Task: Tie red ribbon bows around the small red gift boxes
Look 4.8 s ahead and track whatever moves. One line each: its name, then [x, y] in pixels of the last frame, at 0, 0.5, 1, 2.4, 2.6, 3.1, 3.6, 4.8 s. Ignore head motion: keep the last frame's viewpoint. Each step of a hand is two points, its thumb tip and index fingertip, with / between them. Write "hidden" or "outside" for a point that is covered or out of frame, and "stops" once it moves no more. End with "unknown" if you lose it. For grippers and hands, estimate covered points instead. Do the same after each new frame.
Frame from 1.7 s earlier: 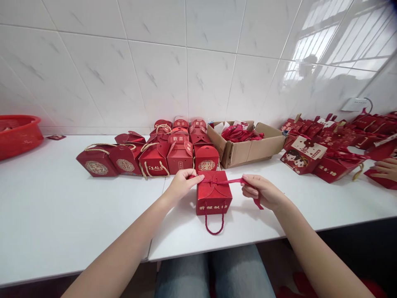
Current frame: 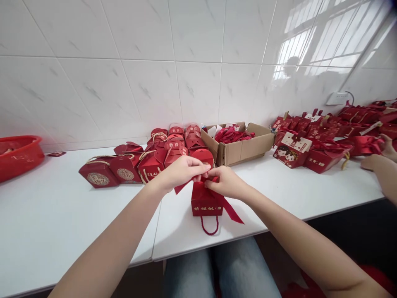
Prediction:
left hand: [213, 167]/[205, 178] [206, 177]/[204, 176] [206, 176]/[201, 177] [206, 182]/[206, 181] [204, 181]/[206, 181] [201, 182]/[204, 180] [196, 181]/[199, 182] [196, 182]/[198, 183]
right hand: [209, 185]/[207, 188] [204, 182]/[206, 188] [208, 178]/[204, 176] [207, 177]/[208, 185] [211, 172]/[210, 179] [213, 178]/[205, 174] [221, 182]/[211, 181] [211, 174]/[219, 186]

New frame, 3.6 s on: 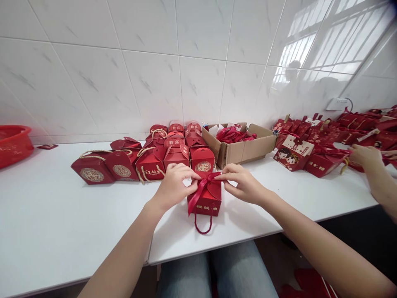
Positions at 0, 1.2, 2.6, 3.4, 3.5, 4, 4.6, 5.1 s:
red gift box with red cord handle: [205, 199] [206, 199] [204, 201] [202, 203] [202, 203] [203, 204] [203, 206] [205, 207]
left hand: [197, 181]/[201, 182] [198, 182]/[199, 183] [211, 177]/[210, 179] [200, 183]/[201, 172] [200, 185]/[200, 171] [200, 183]/[199, 165] [200, 181]/[201, 168] [203, 184]/[207, 171]
right hand: [224, 183]/[213, 181] [214, 174]/[222, 187] [218, 190]/[224, 194] [208, 180]/[204, 183] [207, 177]/[205, 179] [205, 177]/[210, 177] [201, 188]/[207, 183] [206, 178]/[204, 179]

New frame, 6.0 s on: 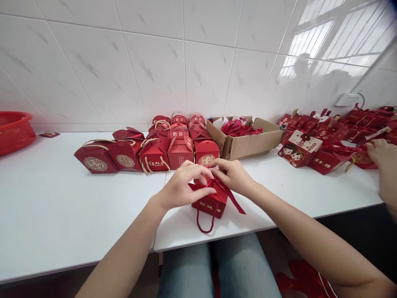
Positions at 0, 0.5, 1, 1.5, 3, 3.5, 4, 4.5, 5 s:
red gift box with red cord handle: [210, 200] [211, 195] [211, 196] [210, 197] [206, 203] [206, 202] [205, 204] [203, 206] [203, 206]
red satin ribbon: [215, 181] [214, 180] [213, 180] [213, 179] [209, 185] [207, 185] [206, 186] [201, 187] [201, 186]
left hand: [214, 189]/[211, 182] [197, 159]/[197, 159] [206, 177]/[210, 167] [205, 176]/[209, 176] [212, 184]/[200, 180] [209, 176]/[200, 180] [210, 177]/[199, 181] [211, 180]/[196, 180] [210, 176]/[196, 178]
right hand: [212, 170]/[211, 172] [228, 163]/[223, 164] [228, 178]/[222, 171] [226, 179]/[222, 175] [213, 181]/[212, 184] [210, 182]/[207, 184] [210, 186]/[208, 189] [207, 189]/[207, 194] [209, 190]/[209, 197]

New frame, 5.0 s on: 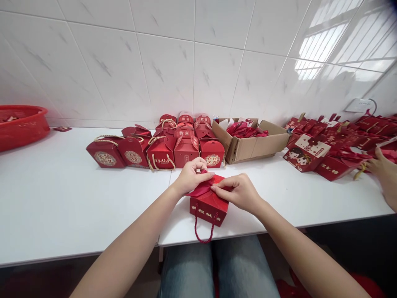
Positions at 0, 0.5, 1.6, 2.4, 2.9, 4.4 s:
red gift box with red cord handle: [209, 204] [219, 189] [298, 162] [301, 153] stops
red satin ribbon: [207, 184] [220, 170] [307, 154] [307, 145] stops
red gift box with gold cord handle: [107, 153] [107, 153] [107, 153] [107, 153] [107, 153] [46, 155]
left hand: [216, 175]/[202, 176] [215, 166]/[214, 163] [220, 191]/[221, 178] [220, 190]/[221, 180] [204, 166]/[203, 158] [75, 180]/outside
right hand: [214, 189]/[214, 195] [224, 173]/[222, 175] [291, 171]/[311, 169] [282, 171]/[289, 167] [282, 175]/[288, 173] unknown

